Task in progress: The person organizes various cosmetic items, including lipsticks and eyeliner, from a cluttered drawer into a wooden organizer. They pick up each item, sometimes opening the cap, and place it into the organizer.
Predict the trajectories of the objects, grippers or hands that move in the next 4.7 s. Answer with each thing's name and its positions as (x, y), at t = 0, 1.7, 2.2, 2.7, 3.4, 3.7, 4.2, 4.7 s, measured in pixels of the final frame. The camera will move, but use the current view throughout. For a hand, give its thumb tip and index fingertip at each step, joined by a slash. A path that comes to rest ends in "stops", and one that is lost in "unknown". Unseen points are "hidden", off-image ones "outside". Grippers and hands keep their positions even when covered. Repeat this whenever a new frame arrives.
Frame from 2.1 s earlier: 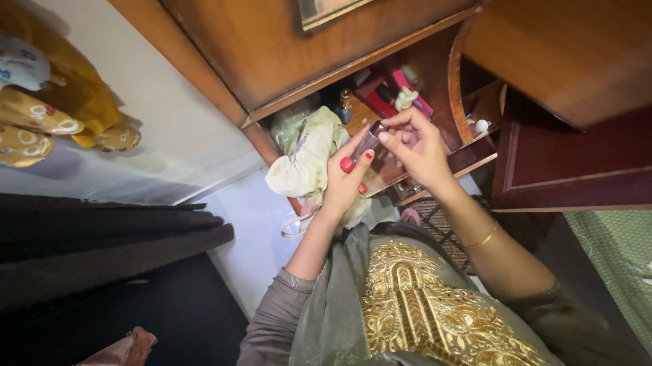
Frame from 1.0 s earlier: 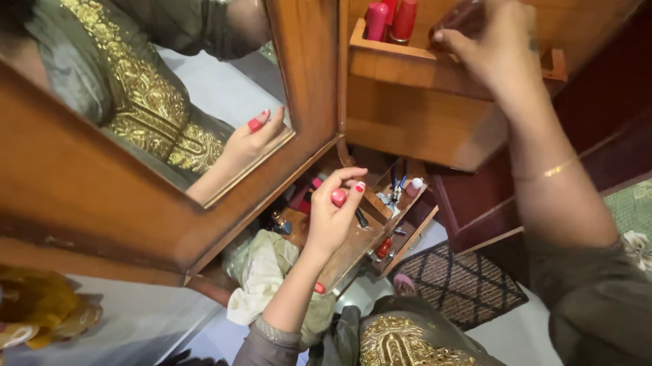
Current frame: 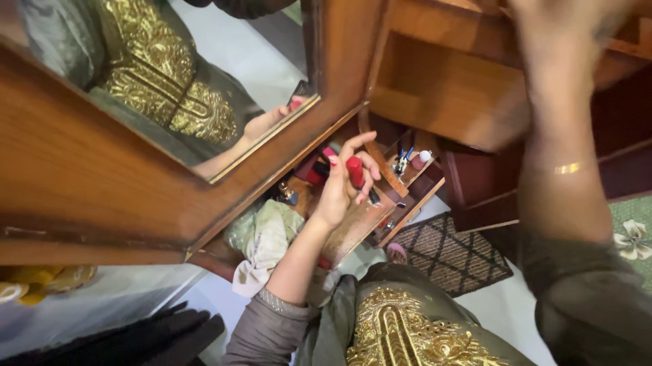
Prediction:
small black lipstick: (374, 196) (374, 196) (387, 197) (397, 208) (391, 205) (394, 200) (397, 202) (380, 216)
small white crumpled wad: hidden hidden (359, 176) hidden hidden hidden (368, 230) (362, 234)
cream cloth: (269, 244) (269, 244) (269, 244) (269, 244) (269, 244) (269, 244) (269, 244) (301, 262)
left hand: (329, 155)/(370, 134) (354, 147)/(352, 128) (346, 150)/(352, 153) (353, 193)/(354, 188) (370, 215)/(370, 216) (367, 199)/(369, 193) (355, 232)/(358, 217) (314, 259)/(312, 250)

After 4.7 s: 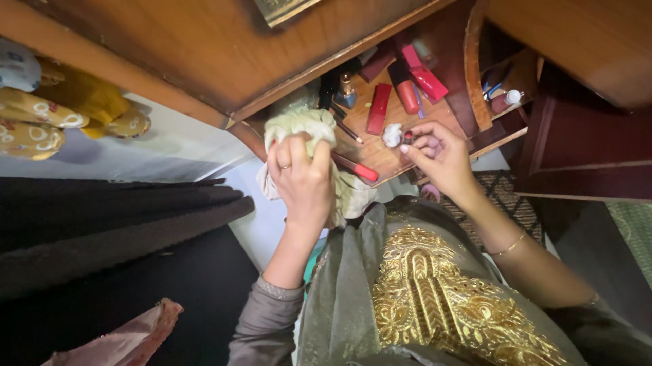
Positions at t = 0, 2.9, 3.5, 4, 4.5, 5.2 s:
bright pink lip gloss: (412, 57) (412, 57) (398, 83) (389, 101) (386, 106) (384, 115)
cream cloth: (301, 142) (263, 150) stops
left hand: (322, 156)/(323, 146) (346, 108)/(344, 97) (339, 108)/(338, 98) (375, 129)/(365, 96) (369, 129)/(358, 105) (372, 130)/(367, 108)

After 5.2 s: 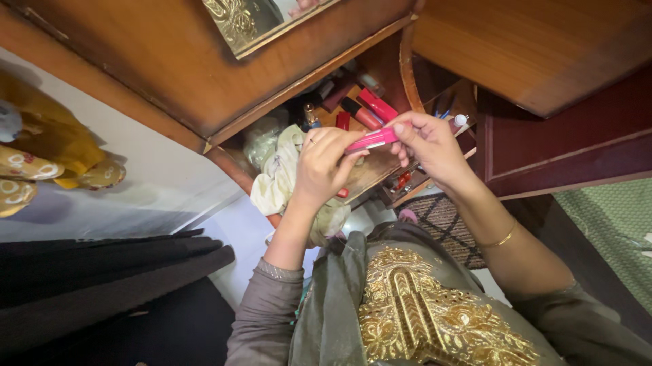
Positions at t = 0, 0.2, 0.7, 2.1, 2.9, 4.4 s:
bright pink lip gloss: (372, 140) (374, 141) (367, 136) (354, 137) (362, 141) (374, 147)
left hand: (365, 153)/(360, 134) (366, 154)/(361, 135) (351, 150)/(351, 134) (347, 147)/(348, 131) (355, 152)/(355, 136) (360, 157)/(362, 141)
right hand: (399, 126)/(387, 131) (399, 130)/(388, 130) (403, 140)/(396, 126) (454, 124)/(453, 107) (415, 141)/(413, 130) (394, 150)/(393, 143)

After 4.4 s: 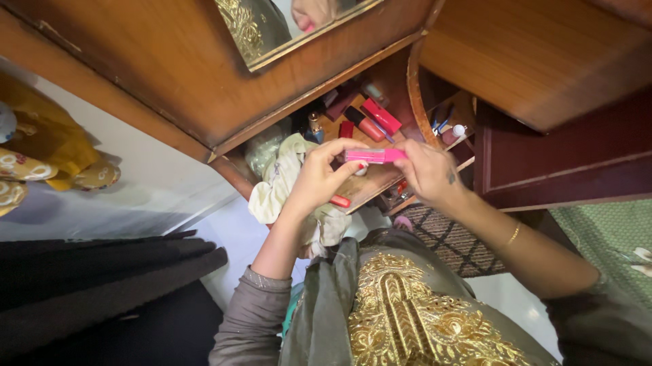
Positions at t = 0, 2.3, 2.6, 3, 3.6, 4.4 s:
purple eyeliner pencil: (383, 131) (383, 131) (377, 133) (369, 135) (373, 138) (366, 150)
flat pinkish-red cosmetic tube: (382, 116) (382, 116) (382, 116) (377, 122) (377, 154) (377, 154)
left hand: (360, 165)/(362, 150) (334, 142)/(341, 133) (318, 132)/(314, 130) (322, 132)/(318, 129) (335, 132)/(332, 130) (358, 153)/(361, 133)
right hand: (394, 159)/(393, 152) outside (393, 134)/(399, 119) (377, 148)/(382, 130) (374, 153)/(381, 148) (381, 167)/(379, 166)

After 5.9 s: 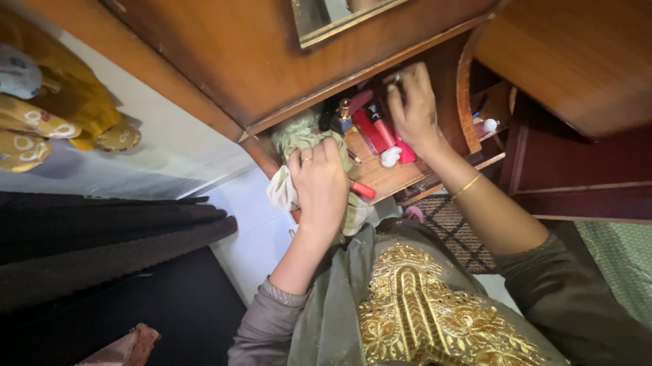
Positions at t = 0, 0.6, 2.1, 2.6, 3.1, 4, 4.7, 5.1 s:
purple eyeliner pencil: hidden hidden (367, 151) (354, 144) (348, 135) (334, 117) (338, 122) (339, 121)
clear and silver tube: (397, 79) (429, 108) stops
left hand: (331, 159)/(331, 149) (339, 157)/(338, 146) (355, 158)/(362, 140) (348, 150)/(353, 136) (356, 134)/(352, 125) (339, 120)/(329, 112) (350, 122)/(338, 118) (350, 122)/(338, 118)
right hand: (392, 88)/(391, 80) (377, 104)/(383, 82) unknown

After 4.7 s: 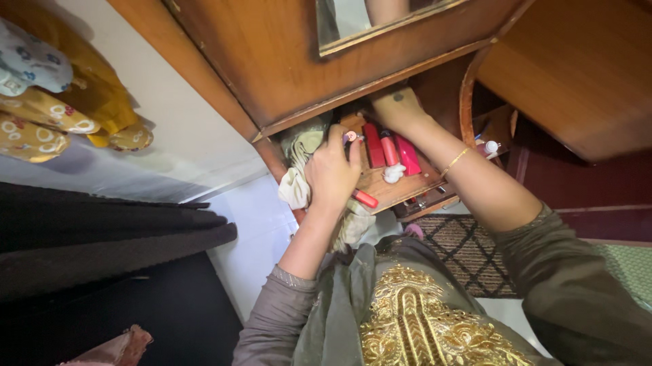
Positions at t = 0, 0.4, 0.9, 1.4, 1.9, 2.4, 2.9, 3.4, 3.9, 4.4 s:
purple eyeliner pencil: (346, 138) (347, 138) (362, 138) (376, 146) (362, 153) (375, 160) (376, 160) (368, 156) (361, 152) (354, 148)
black and silver eyeliner pencil: hidden hidden (398, 107) (381, 131) (379, 137) (400, 144) (398, 144) (396, 149) (392, 151) (366, 123)
short black cosmetic stick: hidden hidden (419, 107) (409, 138) (408, 137) (432, 132) (430, 135) (425, 141) (416, 147) hidden
left hand: (357, 139)/(345, 134) (357, 139)/(345, 135) (358, 145)/(368, 126) (372, 154)/(380, 140) (373, 155)/(376, 155) (372, 154)/(386, 163) (374, 152)/(384, 168) (377, 152)/(381, 171) (375, 152)/(374, 171) (369, 141)/(361, 155)
right hand: (363, 113)/(363, 86) (366, 110)/(362, 85) (404, 118)/(394, 115) (389, 150)/(386, 147) (416, 129)/(391, 135) (424, 128)/(411, 132) (419, 131)/(406, 134) (411, 141)/(398, 142) (403, 147)/(391, 147) (377, 106)/(403, 105)

